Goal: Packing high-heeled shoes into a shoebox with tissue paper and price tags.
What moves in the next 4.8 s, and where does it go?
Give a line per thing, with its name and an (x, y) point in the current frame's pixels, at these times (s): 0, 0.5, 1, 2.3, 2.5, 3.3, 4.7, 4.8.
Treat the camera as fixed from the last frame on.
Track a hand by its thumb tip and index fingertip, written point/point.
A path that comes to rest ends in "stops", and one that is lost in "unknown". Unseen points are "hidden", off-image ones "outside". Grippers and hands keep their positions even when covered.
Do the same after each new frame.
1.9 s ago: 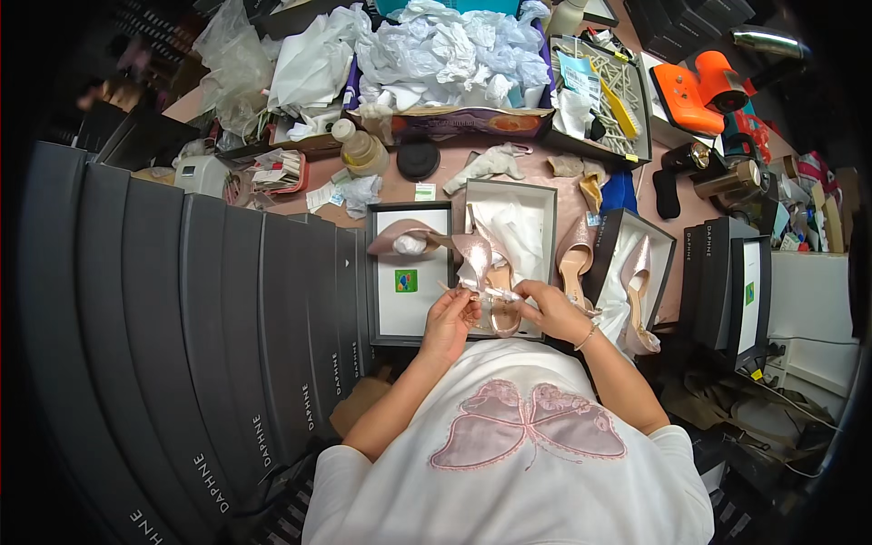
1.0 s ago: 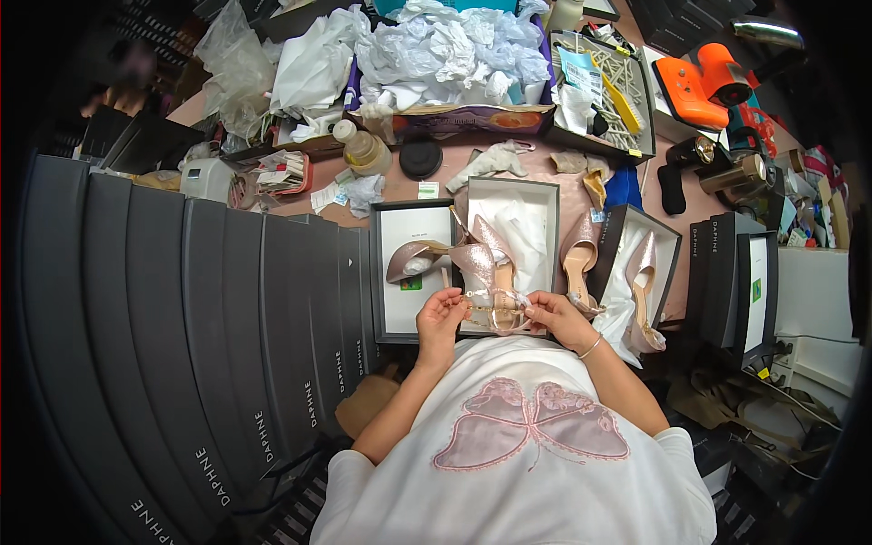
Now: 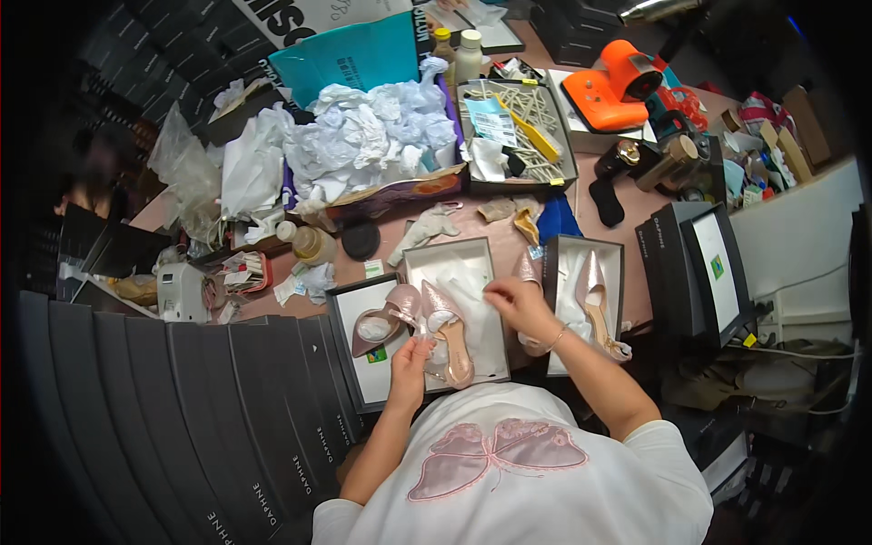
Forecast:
small white tissue wrap: (426, 337) (427, 341) (430, 326) (451, 346) (451, 347) (443, 342) (437, 346) (439, 351)
left hand: (423, 340)/(434, 343) (440, 353)/(450, 350) (422, 325)/(436, 320) (428, 341)/(445, 341) (424, 342)/(441, 340) (423, 340)/(441, 335) (420, 349)/(438, 337) (415, 347)/(434, 336)
right hand: (488, 297)/(488, 292) (449, 208)/(447, 205) (488, 263)/(488, 276) (462, 357)/(456, 337) (464, 359)/(459, 340) (456, 353)/(454, 333) (452, 357)/(448, 338) (454, 364)/(450, 343)

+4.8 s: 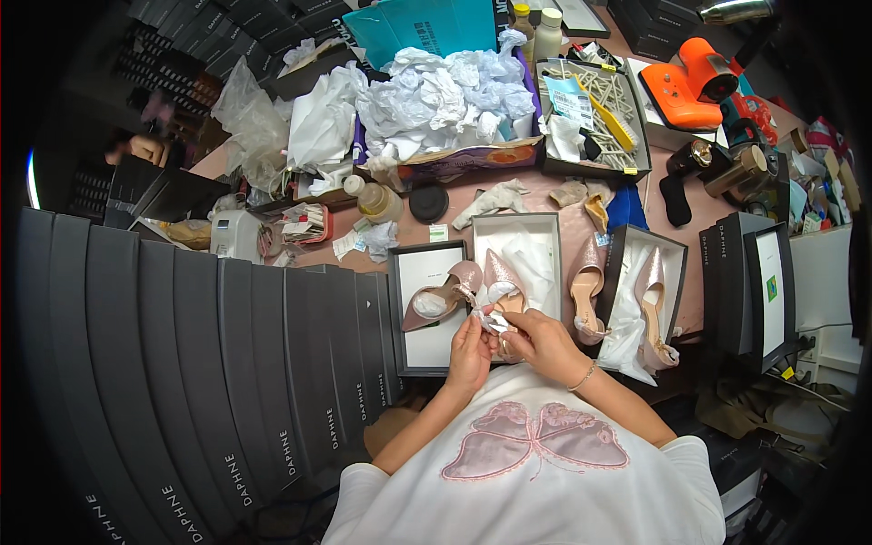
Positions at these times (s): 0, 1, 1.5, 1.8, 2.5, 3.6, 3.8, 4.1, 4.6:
white tissue paper wad: (429, 304) (437, 319) (437, 318) (438, 318) (431, 323) stops
left hand: (471, 316)/(492, 307) (474, 318)/(491, 315) (473, 319)/(490, 318) (482, 320)/(498, 323) (488, 331)/(495, 336) (488, 335)/(489, 318) (492, 333)/(492, 319) (496, 329)/(494, 308) (495, 327)/(497, 308)
right hand: (509, 337)/(508, 315) (511, 307)/(513, 287) (502, 329)/(503, 312) (500, 315)/(500, 298) (498, 351)/(476, 323) (496, 307)/(490, 306) (501, 308)/(501, 309) (502, 308)/(501, 309) (500, 315)/(500, 314)

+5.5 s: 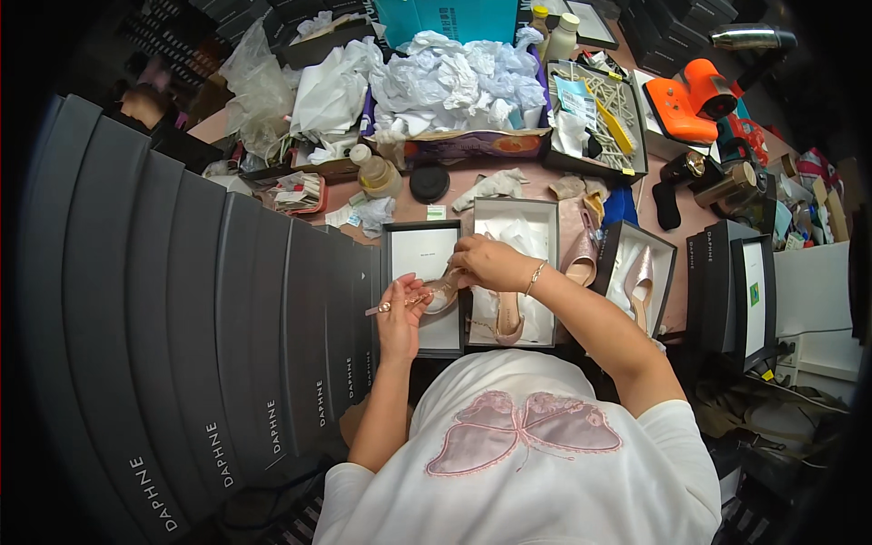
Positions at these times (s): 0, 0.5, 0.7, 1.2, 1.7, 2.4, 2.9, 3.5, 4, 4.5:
pink glitter high-heeled shoe: (444, 287) (504, 271) (499, 274) (519, 252) (526, 262) (530, 270) (533, 267) (532, 268) (535, 273) (534, 276)
white tissue paper wad: (436, 301) (461, 269) (471, 256) (493, 239) (523, 238) (531, 247) (534, 247) (533, 248) (539, 260) (539, 261)
left hand: (394, 283)/(412, 276) (476, 246)/(492, 241) (514, 289)/(505, 255) (521, 304)/(520, 288) (491, 333)/(487, 315) (520, 344)/(522, 333) (487, 337)/(488, 340) (548, 349)/(545, 336) (555, 349)/(550, 342) (550, 350)/(547, 343)
right hand: (463, 281)/(459, 267) (552, 272)/(547, 274) (563, 281)/(549, 286) (580, 259)/(563, 262) (581, 308)/(570, 309) (550, 330)/(552, 335) (548, 335)/(548, 309) (553, 342)/(559, 336) (554, 350)/(561, 342) (582, 357)/(587, 348)

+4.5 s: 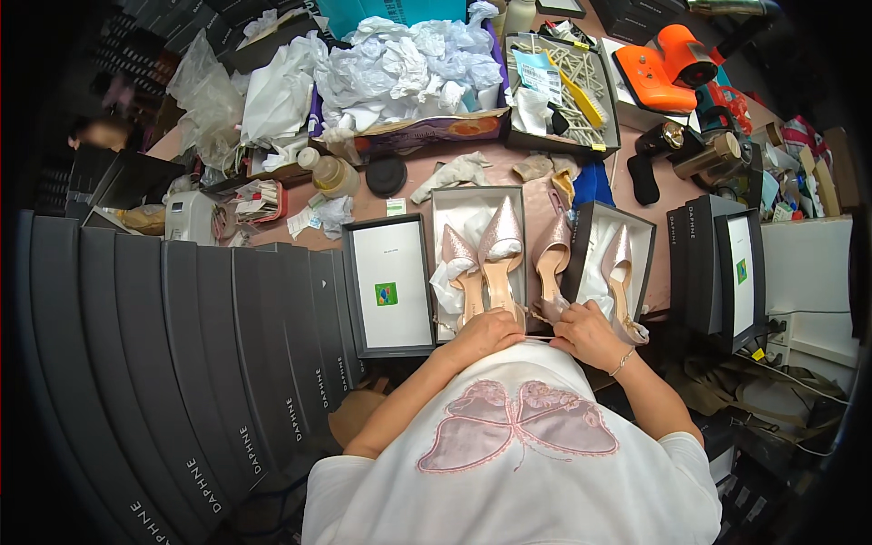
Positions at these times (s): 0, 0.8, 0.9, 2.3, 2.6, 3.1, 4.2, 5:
right hand: (556, 345)/(561, 336) (524, 346)/(529, 342) (523, 347)/(529, 342) (523, 340)/(522, 332) (520, 343)/(521, 336) (528, 339)/(532, 337) (514, 314)/(517, 310) (545, 315)/(541, 307)

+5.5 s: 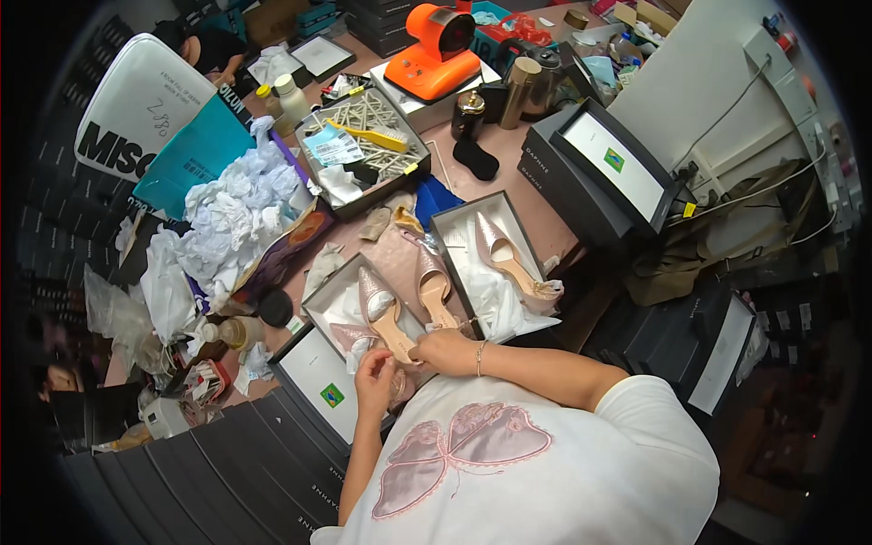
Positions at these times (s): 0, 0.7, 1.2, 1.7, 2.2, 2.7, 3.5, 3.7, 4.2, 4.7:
pink glitter high-heeled shoe: (386, 322) (410, 350) (381, 355) (409, 367) (459, 347) (492, 281) (480, 266) (479, 259) stops
pink glitter high-heeled shoe: (507, 259) (507, 259) (507, 259) (507, 259) (515, 258) (559, 232) (507, 246) (504, 261) (506, 253) (506, 253)
white tissue paper wad: (380, 304) (388, 324) hidden hidden hidden hidden hidden hidden hidden hidden
left hand: (392, 361)/(389, 351) (394, 336)/(415, 328) (352, 356)/(385, 336) (408, 379)/(429, 374) (463, 351)/(479, 351) (513, 312)/(487, 293) (515, 304)/(516, 292) (491, 336)/(486, 310) (440, 338)/(435, 329) (419, 332)/(423, 329)
right hand: (421, 371)/(421, 358) (401, 328)/(404, 314) (292, 234)/(309, 218) (580, 280)/(579, 271) (545, 300)/(556, 284) (612, 271)/(622, 255) (485, 219)/(477, 211) (470, 228)/(465, 227) (457, 334)/(454, 324) (463, 331)/(466, 324)

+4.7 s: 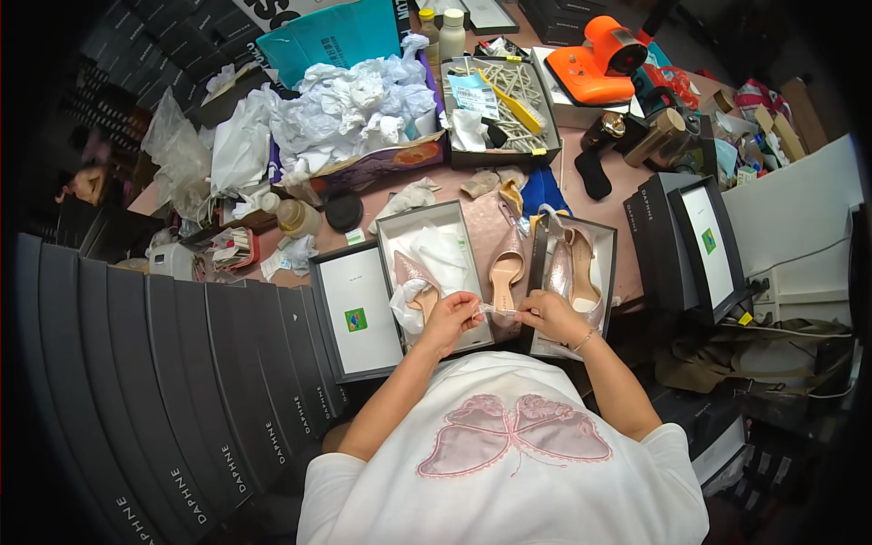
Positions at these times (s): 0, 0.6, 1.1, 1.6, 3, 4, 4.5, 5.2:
pink glitter high-heeled shoe: (507, 272) (507, 269) (511, 265) (511, 263) (514, 262) (515, 262) stops
left hand: (475, 300)/(479, 299) (477, 320)/(478, 317) (487, 309)/(489, 304) (496, 308)/(497, 298) (502, 303)/(504, 289) (499, 312)/(499, 292) (506, 316)/(507, 297) (503, 331)/(508, 310)
right hand: (517, 318)/(522, 314) (500, 324)/(507, 321) (517, 306)/(515, 307) (506, 306)/(506, 302) (533, 297)/(526, 301) (524, 302)/(518, 305) (520, 304)/(514, 306) (509, 319)/(506, 323)

